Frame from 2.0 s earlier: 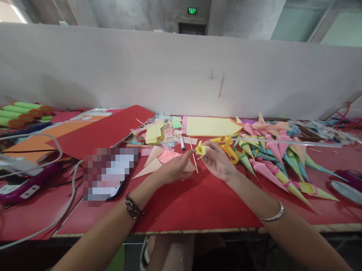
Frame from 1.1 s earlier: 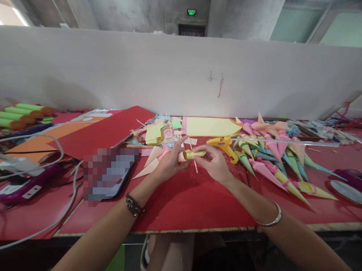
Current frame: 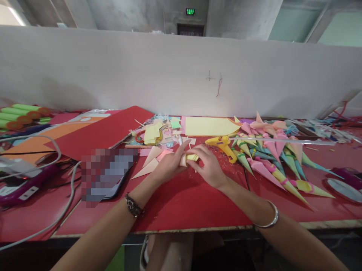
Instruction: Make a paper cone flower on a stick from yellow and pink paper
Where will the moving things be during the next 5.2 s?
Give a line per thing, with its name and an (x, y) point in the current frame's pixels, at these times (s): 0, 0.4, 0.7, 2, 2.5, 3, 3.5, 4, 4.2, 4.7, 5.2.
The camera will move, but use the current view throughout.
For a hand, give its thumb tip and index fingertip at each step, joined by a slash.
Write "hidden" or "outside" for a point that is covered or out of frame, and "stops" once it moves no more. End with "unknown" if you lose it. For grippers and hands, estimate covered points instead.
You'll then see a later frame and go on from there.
yellow paper cone: (191, 158) (188, 159) (186, 162) (181, 164) (180, 160) (187, 149) (189, 152) (191, 146) (191, 148) (191, 149) (189, 146)
peach paper cone: (183, 160) (181, 160) (180, 163) (176, 167) (176, 166) (182, 157) (182, 159) (184, 156) stops
left hand: (188, 164)/(188, 142) (187, 164)/(190, 155) (190, 167)/(188, 165) (186, 176)/(184, 173) (186, 177)/(179, 177) (190, 160)/(187, 165) (187, 165)/(186, 170) (183, 153)/(183, 167) (183, 152)/(184, 170) (182, 153)/(184, 170) (183, 152)/(181, 168)
right hand: (188, 161)/(185, 155) (189, 164)/(182, 150) (186, 167)/(183, 152) (189, 165)/(186, 169) (187, 168)/(185, 170) (190, 159)/(190, 160) (188, 164)/(191, 166) (190, 161)/(191, 161) (190, 162)/(188, 164) (190, 162)/(189, 162) (195, 154)/(195, 152)

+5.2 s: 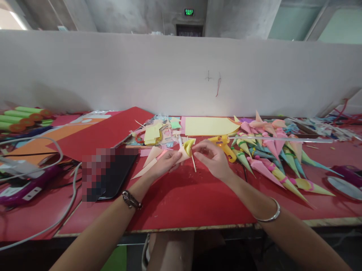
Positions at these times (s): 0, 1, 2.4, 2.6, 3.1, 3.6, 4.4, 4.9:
yellow paper cone: (188, 146) (190, 145) (186, 166) stops
peach paper cone: (182, 156) (187, 156) (187, 168) stops
thin pink paper piece: (162, 154) (162, 154) (171, 153) (171, 153) (165, 143) (181, 153) (185, 153) (186, 155)
left hand: (182, 151)/(181, 167) (192, 165)/(190, 167) (177, 155)/(169, 146) (177, 157)/(170, 146) (170, 142)/(166, 139) (185, 151)/(186, 148) (186, 151)/(185, 158) (189, 157)/(187, 164)
right hand: (195, 154)/(194, 152) (189, 160)/(189, 150) (190, 164)/(189, 161) (191, 163)/(190, 163) (192, 157)/(187, 152) (190, 158)/(187, 153) (192, 155)/(184, 150) (192, 165)/(182, 160)

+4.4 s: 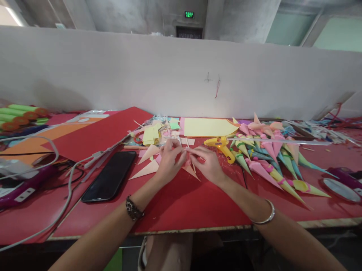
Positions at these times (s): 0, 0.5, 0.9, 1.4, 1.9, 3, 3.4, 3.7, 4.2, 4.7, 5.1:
thin pink paper piece: (184, 154) (185, 156) (186, 158) (188, 162) (188, 157) (194, 154) (197, 149) hidden hidden hidden (194, 156)
left hand: (185, 152)/(184, 159) (188, 158)/(186, 165) (192, 166)/(189, 148) (189, 168)/(190, 153) (185, 163)/(190, 150) (183, 155)/(186, 148) (182, 153)/(184, 149) stops
right hand: (191, 156)/(184, 151) (191, 166)/(181, 160) (191, 158)/(187, 154) (188, 162)/(185, 162) (198, 148)/(196, 152) (196, 148)/(195, 156) (195, 148)/(191, 146) (196, 147)/(194, 158) (192, 152)/(198, 162) (191, 156)/(195, 161) (193, 153)/(192, 161)

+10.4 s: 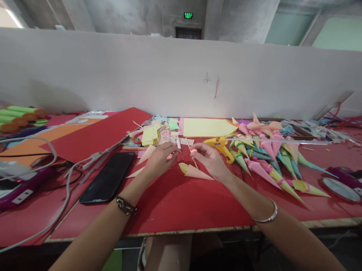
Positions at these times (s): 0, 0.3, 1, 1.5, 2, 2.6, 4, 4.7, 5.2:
yellow paper cone: (184, 168) (184, 168) (184, 168) (183, 169) (174, 155) (179, 153) (181, 155) (179, 153) (190, 153)
peach paper cone: (196, 172) (196, 172) (196, 172) (196, 174) (186, 156) (174, 169) (177, 160) (175, 159) (183, 159)
left hand: (178, 152)/(181, 154) (178, 152)/(181, 154) (177, 152)/(180, 155) (192, 178)/(195, 152) (183, 153)/(176, 135) (185, 156)/(183, 138) (185, 161)/(185, 140) (185, 157)/(183, 138) (186, 164)/(186, 142)
right hand: (192, 151)/(190, 150) (193, 151)/(191, 151) (195, 149)/(192, 150) (196, 148)/(193, 148) (196, 147)/(193, 147) (195, 147)/(193, 144) (191, 158)/(182, 144) (187, 166)/(183, 141) (191, 161)/(189, 136)

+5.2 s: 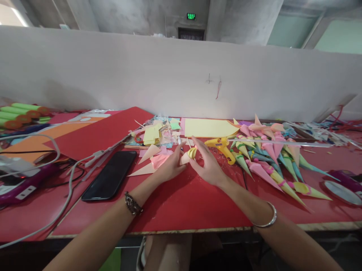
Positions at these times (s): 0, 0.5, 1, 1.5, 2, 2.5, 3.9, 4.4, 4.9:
thin pink paper piece: (159, 160) (159, 160) (159, 160) (169, 155) (172, 154) (182, 152) (196, 155) stops
left hand: (187, 164)/(187, 142) (185, 165)/(183, 157) (169, 159)/(163, 153) (170, 160)/(167, 151) (172, 157)/(170, 152) (175, 153)/(183, 139) (175, 151)/(177, 143) (190, 157)/(187, 164) (183, 150)/(182, 152)
right hand: (192, 160)/(191, 136) (195, 157)/(190, 138) (195, 158)/(189, 147) (194, 158)/(187, 151) (195, 157)/(189, 154) (192, 155)/(190, 147) (193, 153)/(192, 154) (190, 159)/(188, 161) (193, 153)/(194, 154)

